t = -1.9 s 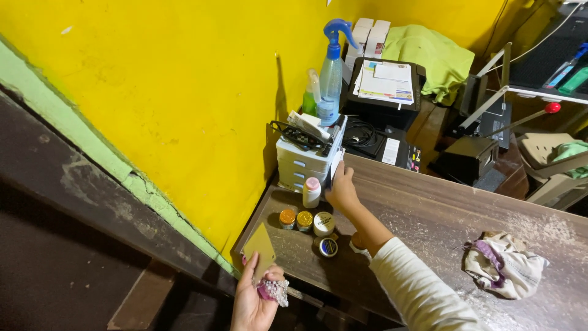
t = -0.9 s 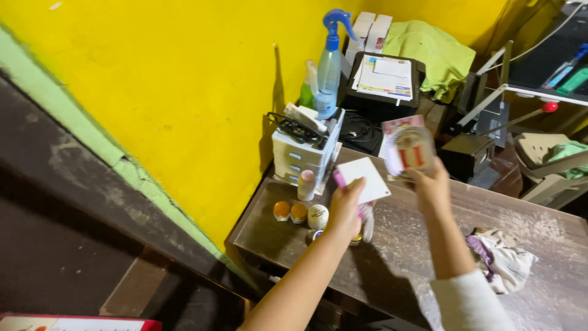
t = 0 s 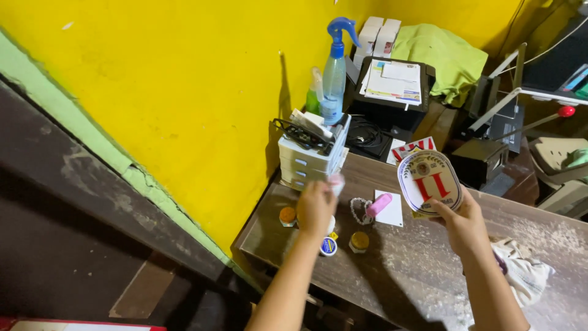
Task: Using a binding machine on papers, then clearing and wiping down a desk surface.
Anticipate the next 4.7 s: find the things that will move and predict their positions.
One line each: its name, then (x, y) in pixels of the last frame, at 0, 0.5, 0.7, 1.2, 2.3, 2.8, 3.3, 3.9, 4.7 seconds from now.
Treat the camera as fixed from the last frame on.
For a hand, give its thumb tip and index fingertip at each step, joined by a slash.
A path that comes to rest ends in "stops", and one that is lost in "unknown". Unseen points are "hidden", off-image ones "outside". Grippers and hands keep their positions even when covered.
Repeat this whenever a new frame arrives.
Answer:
white square card: (389, 209) (389, 209) (389, 209) (389, 209) (389, 209) (389, 209) (389, 209) (389, 209) (468, 235)
pink plastic cutter: (379, 204) (379, 204) (379, 204) (379, 204) (379, 204) (379, 204) (379, 204) (379, 204) (467, 248)
beaded bracelet: (361, 211) (361, 211) (361, 211) (361, 211) (361, 211) (361, 211) (361, 211) (361, 211) (440, 248)
stack of printed stickers: (427, 181) (407, 193) (397, 194) (304, 180) (289, 170) (291, 169) hidden hidden hidden
white bottle with pink cap: (335, 185) (352, 173) (352, 173) (352, 173) (352, 173) (352, 173) (355, 171) (352, 186) (437, 200)
small light blue plastic drawer: (301, 162) (303, 159) (304, 160) (278, 187) (276, 191) (279, 182) (305, 162) stops
left hand: (335, 192)/(323, 187) (299, 159)/(300, 169) (303, 161)/(307, 168) (288, 197)/(291, 207) (285, 198)/(289, 205) (287, 190)/(291, 199) (302, 160)/(306, 167) (355, 201)/(346, 171) (451, 207)/(428, 192)
right hand: (431, 200)/(437, 180) (412, 209)/(420, 191) (403, 212)/(410, 194) (318, 205)/(311, 203) (288, 194)/(293, 164) (300, 177)/(301, 170) (367, 179)/(369, 168) (349, 196)/(359, 186) (462, 265)/(464, 234)

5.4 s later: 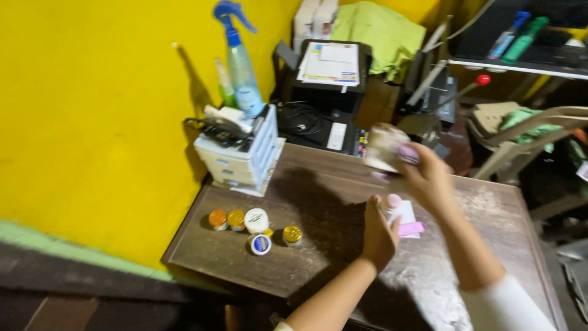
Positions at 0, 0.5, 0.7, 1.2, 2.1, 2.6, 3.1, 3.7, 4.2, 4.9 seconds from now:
small jar with gold lid: (237, 220) (237, 220) (237, 220) (258, 217) (249, 218) (239, 208) (285, 246) hidden hidden (316, 260)
balm jar with white lid: (256, 221) (256, 221) (256, 221) (270, 209) (256, 207) (246, 194) (297, 237) (318, 245) (337, 252) (337, 252)
small jar with blue label: (261, 244) (261, 244) (261, 244) (262, 243) (334, 250) (356, 257) stops
white and purple rag: (390, 150) (279, 174) (314, 174) (321, 201) (321, 201) (321, 201) (321, 201) (277, 202) (192, 233) (311, 170)
left hand: (398, 219)/(376, 197) (258, 228)/(227, 203) (260, 234)/(235, 198) (274, 220)/(269, 192) (263, 217)/(250, 195) (258, 203)/(236, 184) (304, 248)/(297, 222) (321, 276)/(320, 243) (208, 283)/(210, 270) (202, 221)/(203, 209)
right hand: (402, 166)/(403, 145) (280, 191)/(273, 178) (316, 197)/(310, 187) (257, 258)/(267, 227) (326, 258)/(328, 237) (262, 253)/(255, 243) (328, 259)/(322, 259) (279, 227)/(266, 220) (193, 239)/(183, 214) (304, 185)/(303, 167)

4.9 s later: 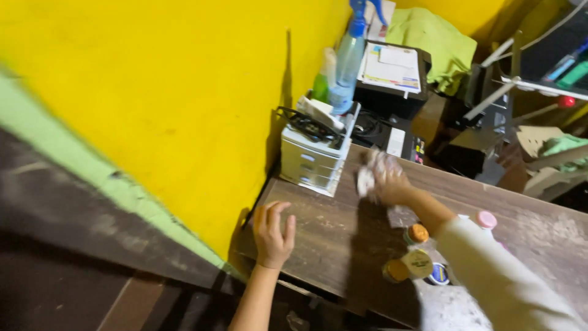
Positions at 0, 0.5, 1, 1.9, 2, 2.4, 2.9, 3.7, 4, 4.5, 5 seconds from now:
white bottle with pink cap: (483, 223) (483, 223) (483, 223) (483, 223) (483, 223) (483, 223) (412, 197) (284, 179) (287, 177) stops
small jar with orange lid: (416, 234) (416, 234) (416, 234) (416, 234) (416, 234) (416, 234) (416, 234) (414, 233) (373, 217) (302, 190) (302, 190)
balm jar with white lid: (418, 264) (418, 264) (418, 264) (418, 264) (418, 264) (418, 264) (418, 264) (418, 264) (418, 264) (418, 264) (397, 217)
white and purple rag: (379, 175) (372, 167) (425, 181) (565, 324) outside (534, 301) (547, 311) stops
left hand: (291, 216)/(289, 203) (297, 210)/(294, 200) (298, 211)/(292, 201) (299, 212)/(295, 203) (301, 212)/(298, 204) (305, 215)/(302, 206) (298, 212)/(296, 203) (294, 191)/(276, 182) (296, 193)/(276, 176) (292, 198)/(272, 173) (403, 287)/(386, 251)
right hand: (365, 189)/(367, 170) (365, 181)/(369, 179) (425, 190)/(429, 196) outside outside (518, 290)/(539, 265) (414, 209)/(427, 192) (408, 244)/(417, 223) (337, 223)/(347, 214) (340, 222)/(343, 207) (390, 233)/(394, 210)

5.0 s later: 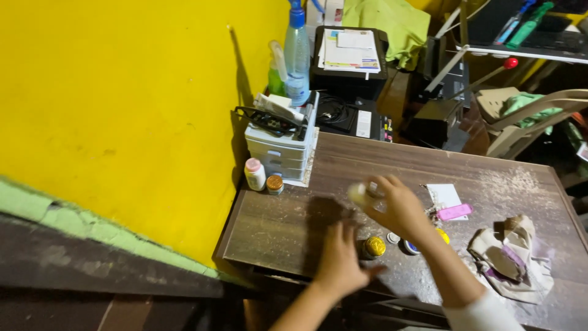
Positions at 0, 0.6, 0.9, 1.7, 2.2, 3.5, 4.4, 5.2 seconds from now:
white square card: (446, 200) (446, 200) (446, 200) (446, 200) (446, 200) (446, 200) (442, 201) (433, 197)
pink plastic cutter: (454, 211) (454, 211) (454, 211) (454, 211) (454, 211) (296, 205) (266, 230) (266, 230)
small jar with gold lid: (373, 247) (258, 204) (258, 193) stops
balm jar with white lid: (366, 194) (294, 184) stops
small jar with blue label: (411, 246) (411, 246) (411, 246) (288, 207) (273, 199) stops
small jar with gold lid: (442, 237) (442, 237) hidden hidden (289, 202) hidden (289, 203) (289, 203)
left hand: (378, 259)/(360, 228) (267, 210)/(250, 192) (266, 198)/(245, 183) (264, 201)/(247, 186) (275, 208)/(252, 182) (297, 207)/(295, 203) (344, 218)/(339, 208) (340, 219)/(340, 208)
right hand: (361, 210)/(363, 188) (301, 205)/(311, 178) (410, 262)/(402, 223) (290, 221)/(292, 201) (293, 217)/(298, 196) (431, 228)/(434, 221) (434, 207)/(465, 209) (424, 208)/(451, 204)

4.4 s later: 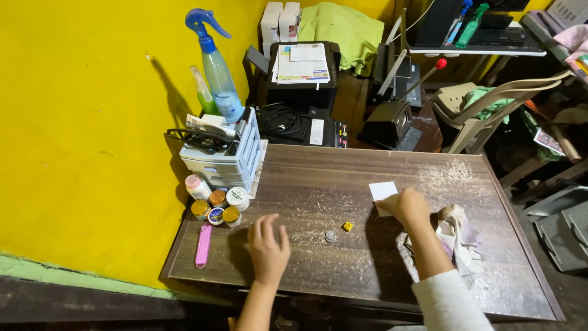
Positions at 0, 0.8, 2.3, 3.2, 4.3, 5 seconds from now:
white square card: (384, 197) (378, 195) (296, 235) (221, 255) (214, 235) (209, 238)
pink plastic cutter: (203, 246) (203, 246) (203, 246) (182, 253) (196, 232) (199, 226)
left hand: (281, 224)/(275, 215) (280, 226)/(277, 215) (281, 237)/(274, 236) (198, 260)/(195, 267) (199, 242)/(194, 237) (195, 237)/(196, 230)
right hand: (375, 204)/(405, 202) (369, 206)/(395, 199) (304, 255)/(308, 236) (234, 269)/(235, 268) (202, 195)/(201, 196) (212, 242)/(201, 225)

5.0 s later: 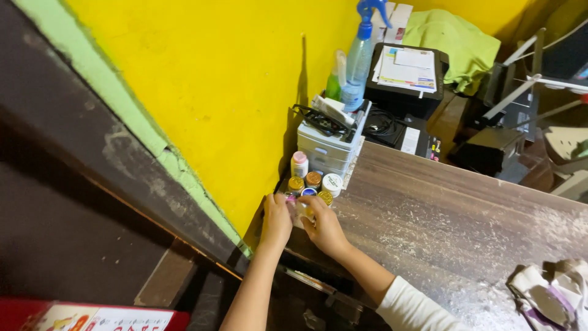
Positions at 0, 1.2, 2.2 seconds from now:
pink plastic cutter: (290, 201) (296, 218) (296, 218)
white and purple rag: (551, 295) (421, 265) outside
left hand: (283, 211)/(284, 204) (406, 229)/(411, 224) (539, 280)/(530, 274)
right hand: (302, 220)/(298, 201) (414, 281)/(411, 271) (571, 280)/(561, 253)

